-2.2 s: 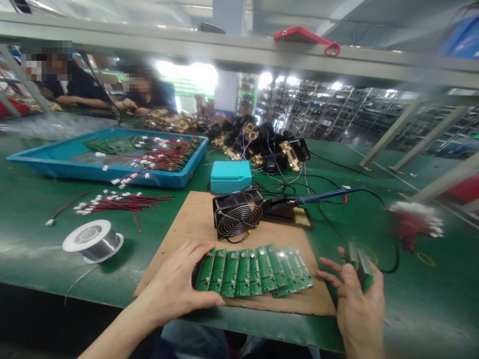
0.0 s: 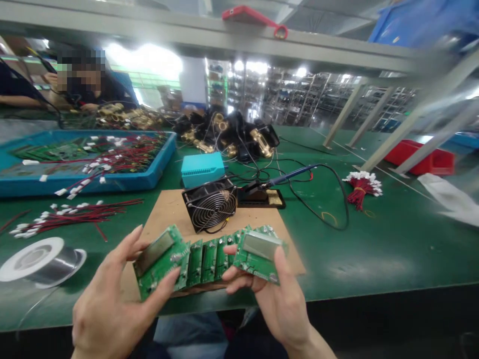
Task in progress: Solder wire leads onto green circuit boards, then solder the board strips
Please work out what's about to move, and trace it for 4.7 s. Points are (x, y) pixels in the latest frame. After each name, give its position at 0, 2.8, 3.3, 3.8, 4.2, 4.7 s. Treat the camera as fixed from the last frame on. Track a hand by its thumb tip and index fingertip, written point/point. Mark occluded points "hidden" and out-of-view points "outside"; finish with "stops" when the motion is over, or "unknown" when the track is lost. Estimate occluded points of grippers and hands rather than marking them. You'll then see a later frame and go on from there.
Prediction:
green circuit board with LCD: (260, 255) hidden (155, 262) (154, 263) (156, 267) (158, 274)
green circuit board with LCD: (161, 263) (175, 257) (175, 257) (172, 262) (172, 263) (170, 269)

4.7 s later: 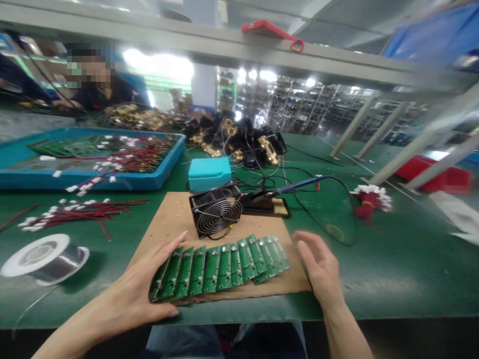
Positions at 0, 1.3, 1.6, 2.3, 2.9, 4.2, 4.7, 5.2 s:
green circuit board with LCD: (160, 278) (183, 272) (182, 271) (173, 277) (185, 277) (169, 274) stops
green circuit board with LCD: (171, 273) (194, 270) (194, 270) (187, 274) (201, 271) (186, 271) stops
left hand: (166, 294)/(182, 234) (191, 285)/(202, 234) (193, 281)/(203, 236) (194, 279)/(199, 238) (209, 284)/(213, 238) (295, 277)/(289, 241) outside unknown
right hand: (297, 240)/(294, 234) (201, 306)/(202, 243) (204, 301)/(205, 246) (200, 298)/(206, 247) (300, 237)/(293, 224) (287, 264)/(284, 250) (304, 249)/(298, 236) (307, 250)/(304, 240)

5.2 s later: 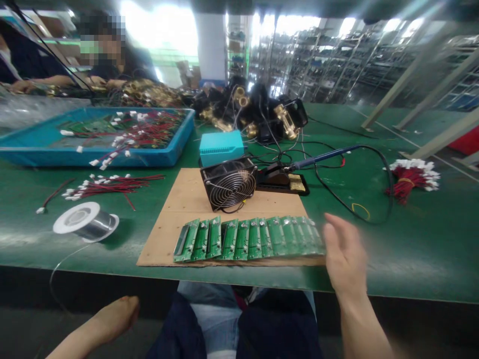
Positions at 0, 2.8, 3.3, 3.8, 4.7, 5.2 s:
blue soldering iron: (307, 163) (307, 163) (353, 148) (253, 193) (249, 197) (248, 198)
right hand: (327, 226)/(323, 217) (310, 160)/(321, 165) (347, 138)/(348, 152) (241, 189)/(242, 191) (235, 195)/(237, 196) (239, 196)/(238, 195)

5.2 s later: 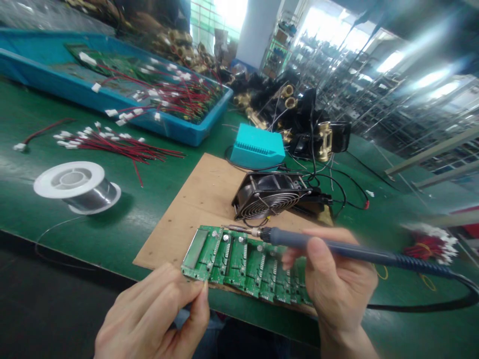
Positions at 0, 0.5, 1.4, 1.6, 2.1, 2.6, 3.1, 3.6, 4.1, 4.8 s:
blue soldering iron: (320, 244) (316, 244) (317, 245) (315, 245) (318, 245) (315, 246) (324, 254) (316, 252) stops
solder wire strand: (211, 265) (212, 262) (213, 258) (213, 258) (213, 258) (215, 254) (211, 265) (217, 255) stops
left hand: (197, 277)/(203, 297) (198, 273)/(204, 293) (203, 269)/(203, 289) (203, 266)/(203, 289) (203, 268)/(203, 290) (205, 263)/(206, 282) (199, 276)/(200, 292) (206, 262)/(208, 280) (206, 268)/(207, 287) (206, 266)/(206, 288)
right hand: (307, 237)/(305, 233) (303, 236)/(300, 233) (305, 238)/(302, 233) (302, 237)/(299, 234) (304, 238)/(302, 234) (301, 236)/(297, 235) (313, 240)/(313, 239) (303, 243)/(303, 239) stops

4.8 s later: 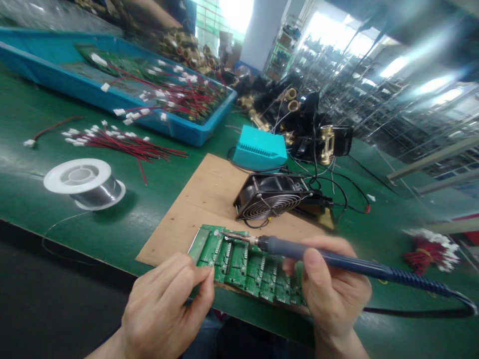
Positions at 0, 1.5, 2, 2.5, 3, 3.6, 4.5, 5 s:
left hand: (208, 264)/(208, 285) (210, 256)/(212, 277) (206, 274)/(209, 292) (201, 276)/(201, 296) (206, 268)/(208, 287) (207, 267)/(207, 287) (207, 265)/(207, 282) (207, 262)/(207, 278)

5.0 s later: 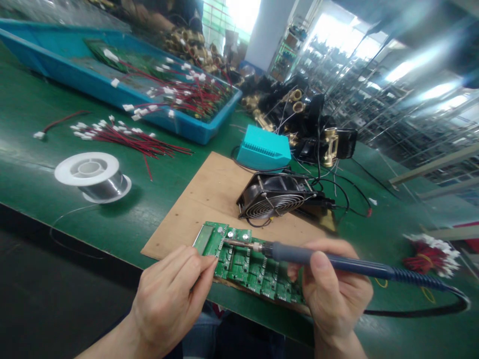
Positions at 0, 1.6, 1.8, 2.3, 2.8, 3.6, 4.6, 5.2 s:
blue soldering iron: (322, 259) (332, 267) (327, 265) (322, 263) (324, 264) (321, 264) (325, 268) (318, 264)
solder wire strand: (220, 250) (208, 273) (211, 270) (212, 268) (212, 269) stops
left hand: (211, 257)/(211, 273) (185, 290)/(186, 298) (191, 284)/(195, 291) (193, 280)/(195, 294) (192, 280)/(196, 291) (194, 278)/(197, 287) (193, 281)/(196, 293) (191, 283)/(196, 297)
right hand: (310, 249)/(307, 247) (331, 259)/(314, 251) (327, 257)/(309, 249) (318, 254)/(303, 248) (322, 254)/(306, 249) (319, 256)/(302, 249) (322, 256)/(306, 251) (315, 255)/(301, 250)

